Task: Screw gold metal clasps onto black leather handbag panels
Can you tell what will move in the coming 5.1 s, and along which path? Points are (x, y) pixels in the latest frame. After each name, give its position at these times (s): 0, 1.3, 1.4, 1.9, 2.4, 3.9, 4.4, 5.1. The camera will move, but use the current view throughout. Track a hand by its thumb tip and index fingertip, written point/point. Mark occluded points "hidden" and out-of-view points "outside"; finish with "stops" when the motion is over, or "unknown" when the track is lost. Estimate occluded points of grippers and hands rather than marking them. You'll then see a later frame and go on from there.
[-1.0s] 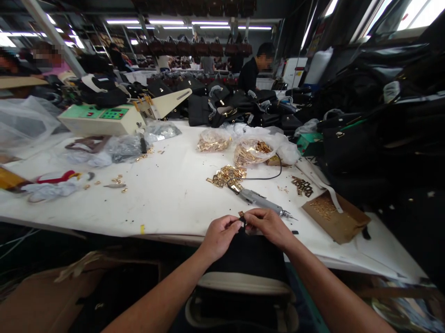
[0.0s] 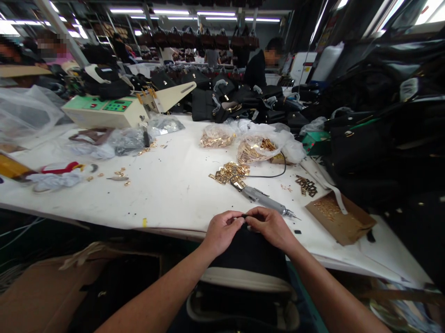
left hand: (242, 220)/(245, 217) (243, 218)/(245, 218) (243, 217)/(246, 218) (246, 228)/(252, 222) (247, 229)/(253, 225) (245, 226)/(247, 216) (247, 229)/(248, 224) (248, 229)/(248, 225)
right hand: (246, 219)/(245, 219) (248, 218)/(244, 218) (248, 217)/(244, 218) (251, 216)/(248, 217) (253, 218)/(249, 217) (250, 217)/(248, 217) (251, 216)/(248, 215) (254, 225)/(248, 225)

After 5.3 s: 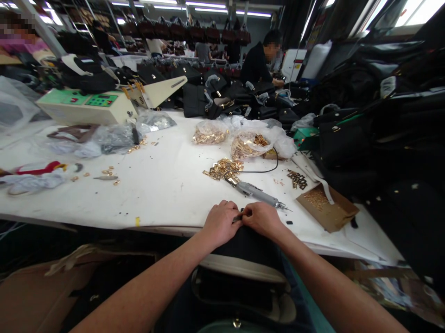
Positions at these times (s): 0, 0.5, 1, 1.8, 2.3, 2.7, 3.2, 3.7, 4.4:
black leather handbag: (243, 257) (242, 257) (249, 243) (256, 235) (248, 255) (248, 255) (248, 255) (247, 253) (249, 249)
gold rectangular clasp plate: hidden hidden hidden (290, 167) (244, 212) stops
right hand: (246, 217)/(244, 218) (274, 225)/(272, 229) (310, 206)/(308, 210) (288, 166)/(289, 166) (246, 206)/(246, 205) (243, 206)/(246, 209) (244, 209)/(244, 211) (248, 207)/(246, 211) (248, 207)/(244, 211)

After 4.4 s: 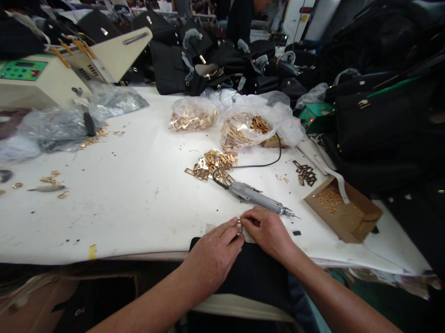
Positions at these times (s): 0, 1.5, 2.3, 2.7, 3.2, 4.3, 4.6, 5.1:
black leather handbag: (247, 287) (253, 265) (251, 287) (244, 300) (244, 298) (244, 296) (244, 292) (243, 290)
grey electric screwdriver: (259, 199) (291, 146) (316, 181) (302, 222) (297, 219) (298, 219) (289, 199) (274, 196)
left hand: (240, 247)/(247, 240) (234, 252)/(247, 243) (245, 252)/(247, 243) (252, 259)/(249, 245) (248, 252)/(245, 248) stops
right hand: (245, 219)/(240, 223) (269, 140)/(271, 149) (294, 169)/(293, 182) (284, 204)/(285, 216) (277, 203)/(279, 214) (278, 202)/(281, 213) (261, 188)/(265, 197) (243, 195)/(249, 207)

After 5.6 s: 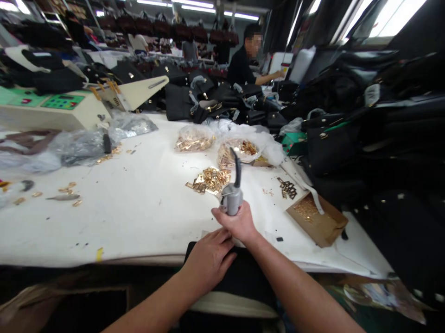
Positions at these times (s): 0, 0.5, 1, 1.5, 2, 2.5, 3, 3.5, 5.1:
black leather handbag: (236, 289) (244, 266) (244, 259) (242, 276) (232, 290) (232, 291) (233, 289) (233, 288) (227, 294)
grey electric screwdriver: (232, 201) (290, 171) (284, 158) (283, 174) (265, 217) (262, 218) (264, 215) (260, 209) (240, 202)
left hand: (233, 254)/(237, 248) (226, 257)/(235, 241) (223, 257)/(235, 242) (233, 256)/(236, 243) (235, 254)/(239, 244) (234, 253)/(239, 245) (235, 258)/(236, 243) (233, 259)/(234, 249) (225, 258)/(224, 248)
right hand: (214, 209)/(226, 215) (273, 165)/(271, 176) (273, 150)/(275, 159) (273, 163)/(272, 174) (253, 206)/(254, 219) (248, 208)/(250, 221) (251, 206)/(253, 219) (242, 204)/(245, 212) (244, 208)/(242, 197)

